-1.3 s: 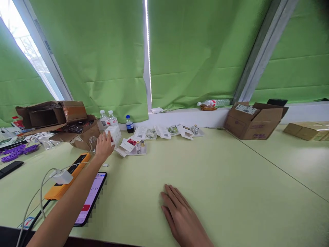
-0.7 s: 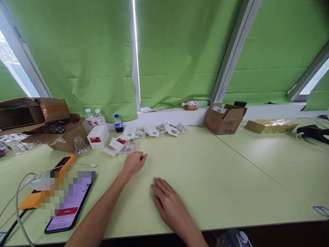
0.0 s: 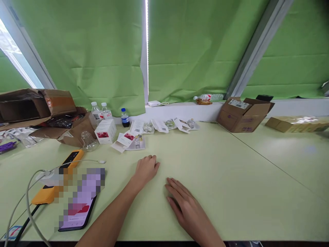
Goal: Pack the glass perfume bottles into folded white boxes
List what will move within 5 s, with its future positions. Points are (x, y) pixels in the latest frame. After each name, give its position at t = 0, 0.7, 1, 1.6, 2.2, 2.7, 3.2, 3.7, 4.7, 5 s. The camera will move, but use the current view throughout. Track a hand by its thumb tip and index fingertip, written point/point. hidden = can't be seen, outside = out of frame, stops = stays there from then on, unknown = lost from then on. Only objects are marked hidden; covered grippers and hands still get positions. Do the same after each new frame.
flat white carton with red flower print: (125, 140) (125, 140) (125, 140) (126, 139) (132, 144) (140, 147) (144, 150) (150, 154) (155, 156) (154, 158)
clear glass perfume bottle: (138, 142) (138, 142) (138, 142) (138, 143) (144, 149) (150, 153) (156, 157) (162, 162) (169, 166) (169, 166)
translucent white wrapping pouch: (139, 146) (139, 146) (139, 146) (139, 148) (146, 154) (152, 157) (158, 161) (165, 167) (171, 174) (171, 174)
small metallic perfume cap: (141, 138) (141, 138) (141, 138) (141, 137) (147, 143) (153, 146) (159, 149) (165, 153) (169, 156) (169, 156)
left hand: (158, 164)/(155, 165) (159, 159)/(155, 163) (157, 157)/(154, 154) (154, 156)/(147, 147) (161, 164)/(155, 159) (166, 170)/(162, 166) (170, 174)/(167, 172) (175, 180)/(173, 180) (160, 160)/(160, 160) (156, 161)/(155, 155)
right hand: (171, 200)/(165, 188) (171, 204)/(166, 191) (170, 206)/(165, 192) (172, 202)/(166, 188) (173, 201)/(167, 189) (173, 202)/(167, 189) (174, 201)/(168, 187) (181, 194)/(175, 189) (188, 190)/(182, 191) (188, 176)/(182, 176)

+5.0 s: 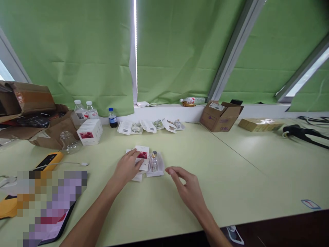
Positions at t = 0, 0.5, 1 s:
small metallic perfume cap: (155, 154) (155, 154) (158, 147)
right hand: (172, 171)/(167, 172) (161, 152)/(155, 147) (159, 150)/(156, 146)

